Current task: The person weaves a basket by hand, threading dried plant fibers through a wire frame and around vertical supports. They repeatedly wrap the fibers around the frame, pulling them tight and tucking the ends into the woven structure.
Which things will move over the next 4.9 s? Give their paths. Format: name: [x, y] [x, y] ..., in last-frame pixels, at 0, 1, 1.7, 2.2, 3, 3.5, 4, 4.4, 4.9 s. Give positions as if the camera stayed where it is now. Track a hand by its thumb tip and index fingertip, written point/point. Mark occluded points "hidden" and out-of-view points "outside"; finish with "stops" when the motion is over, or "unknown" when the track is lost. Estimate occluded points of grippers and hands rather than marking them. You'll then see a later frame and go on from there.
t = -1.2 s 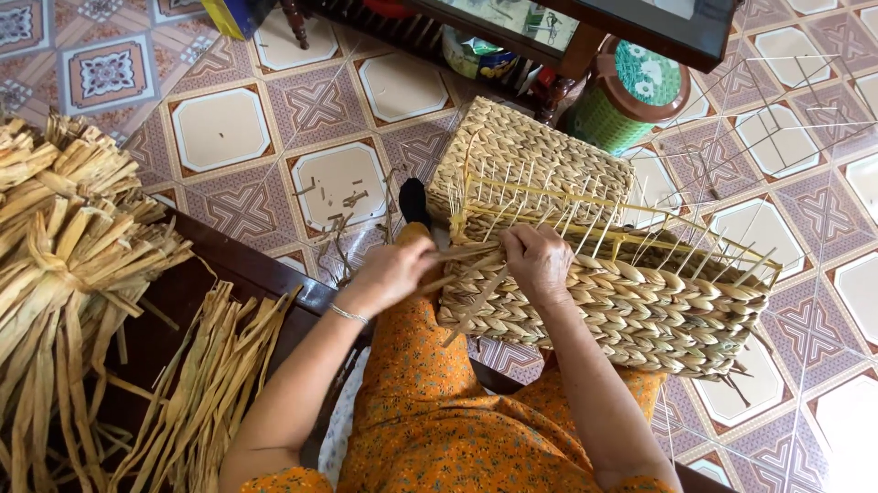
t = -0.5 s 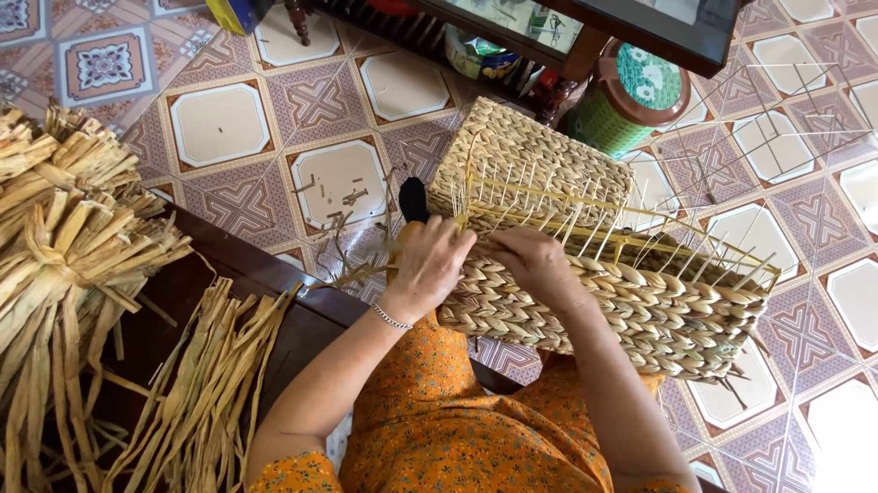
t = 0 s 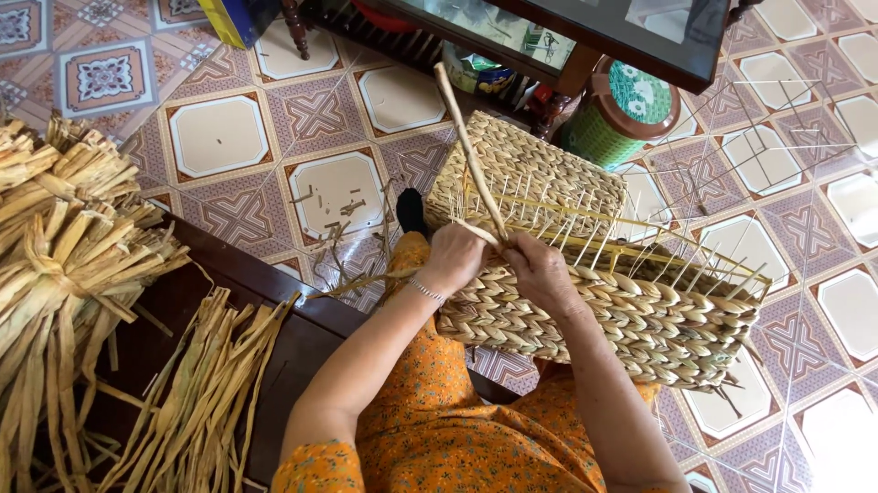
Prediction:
long dried fiber strand: [469, 157] [465, 254] [442, 247] [467, 198] [459, 212] [474, 156] [547, 227] [503, 231] [484, 229]
left hand: [478, 235]/[483, 233] [451, 253]/[445, 253] [430, 264]/[427, 254] [462, 247]/[464, 247] [467, 227]/[472, 239] [478, 243]/[488, 231] [450, 223]/[456, 224] [438, 230]/[445, 230] [427, 226]/[429, 227]
right hand: [509, 249]/[504, 247] [489, 238]/[499, 247] [466, 257]/[463, 245] [484, 238]/[493, 224] [479, 244]/[486, 239] [452, 255]/[476, 260] [544, 244]/[542, 240] [552, 246]/[546, 239] [662, 279]/[666, 270]

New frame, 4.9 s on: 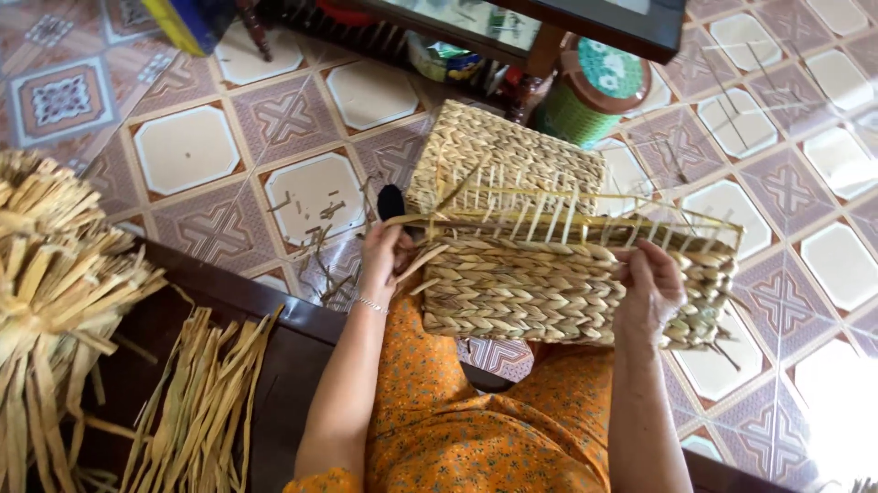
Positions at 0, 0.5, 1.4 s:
long dried fiber strand: [460, 222] [421, 214] [430, 225]
left hand: [401, 225]/[404, 225] [402, 223]/[399, 226] [417, 234]/[421, 226]
right hand: [637, 252]/[640, 243] [628, 278]/[638, 271] [527, 235]/[525, 229]

